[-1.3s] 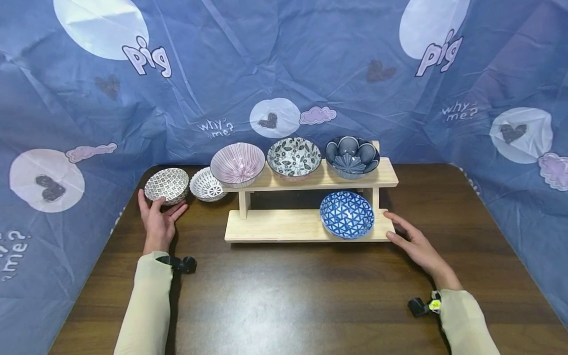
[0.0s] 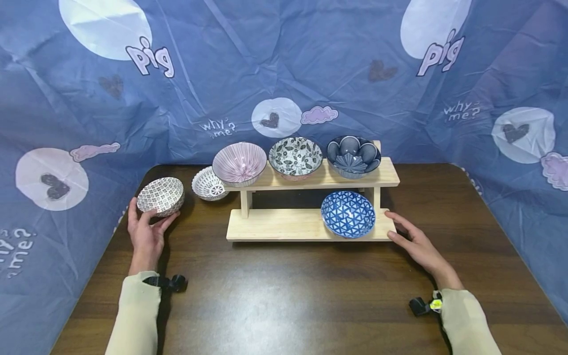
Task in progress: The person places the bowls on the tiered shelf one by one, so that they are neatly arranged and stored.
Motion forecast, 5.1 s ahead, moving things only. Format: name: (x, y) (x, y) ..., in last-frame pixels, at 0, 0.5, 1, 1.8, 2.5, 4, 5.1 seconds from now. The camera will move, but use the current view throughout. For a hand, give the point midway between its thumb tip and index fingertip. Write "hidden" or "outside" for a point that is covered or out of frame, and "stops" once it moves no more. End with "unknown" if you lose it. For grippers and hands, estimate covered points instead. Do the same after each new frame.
white bowl with dark checkered pattern: (161, 196) (161, 203) (167, 209) (178, 214) (192, 219) (243, 222) (272, 217)
left hand: (150, 200) (150, 206) (155, 211) (164, 216) (175, 220) (222, 219) (252, 216)

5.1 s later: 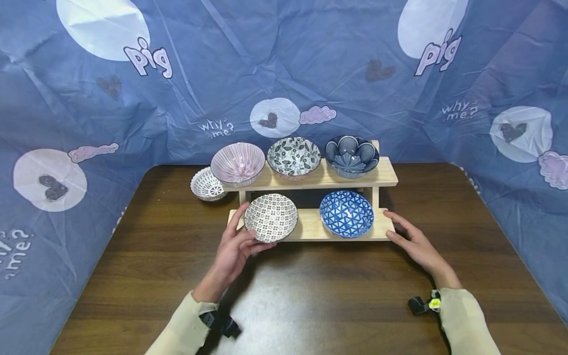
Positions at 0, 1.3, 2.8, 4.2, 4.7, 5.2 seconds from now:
white bowl with dark checkered pattern: (271, 217) (288, 215) stops
left hand: (250, 216) (266, 213) (224, 214) (193, 211) (194, 206) (194, 201)

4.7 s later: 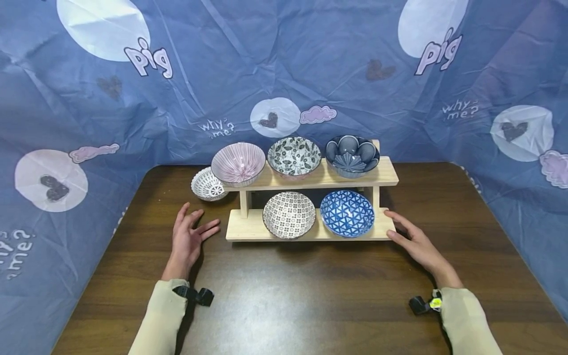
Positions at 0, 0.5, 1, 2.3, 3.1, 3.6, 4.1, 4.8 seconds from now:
white bowl with radial dash pattern: (210, 183) (210, 183) (210, 183) (211, 184) (210, 185) (200, 193) (191, 202) (188, 213)
left hand: (195, 206) (195, 201) (196, 195) (198, 187) (198, 188) (185, 196) (177, 202) (174, 212)

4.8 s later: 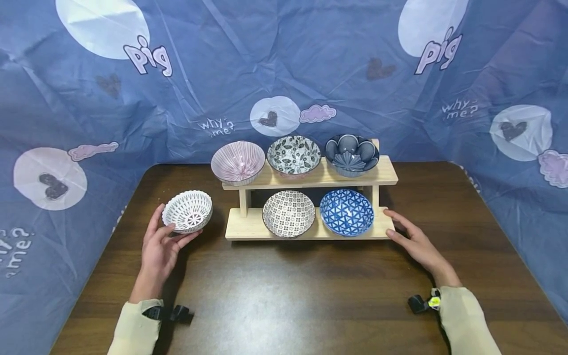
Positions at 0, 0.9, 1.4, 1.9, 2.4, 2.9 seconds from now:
white bowl with radial dash pattern: (187, 212) (196, 220) (212, 222) (229, 223) (233, 220) (236, 218)
left hand: (174, 211) (178, 219) (194, 219) (210, 219) (215, 217) (217, 216)

